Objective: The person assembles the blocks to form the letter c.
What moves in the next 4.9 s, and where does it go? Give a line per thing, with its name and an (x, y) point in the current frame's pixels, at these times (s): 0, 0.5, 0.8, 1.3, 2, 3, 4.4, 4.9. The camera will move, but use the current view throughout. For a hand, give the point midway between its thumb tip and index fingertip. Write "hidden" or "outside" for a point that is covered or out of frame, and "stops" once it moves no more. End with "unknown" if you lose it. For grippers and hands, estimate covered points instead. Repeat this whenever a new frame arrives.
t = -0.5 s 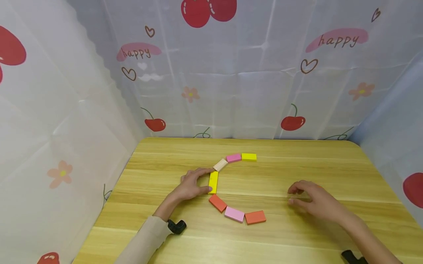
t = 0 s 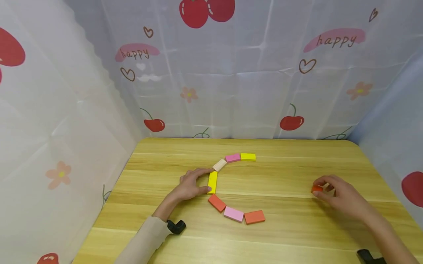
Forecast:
small orange block: (317, 189) (317, 190) (317, 190) (314, 190) (305, 196) (290, 203) (273, 207) (270, 209)
right hand: (314, 190) (321, 189) (319, 189) (315, 190) (308, 194) (292, 200) (275, 204) (271, 205)

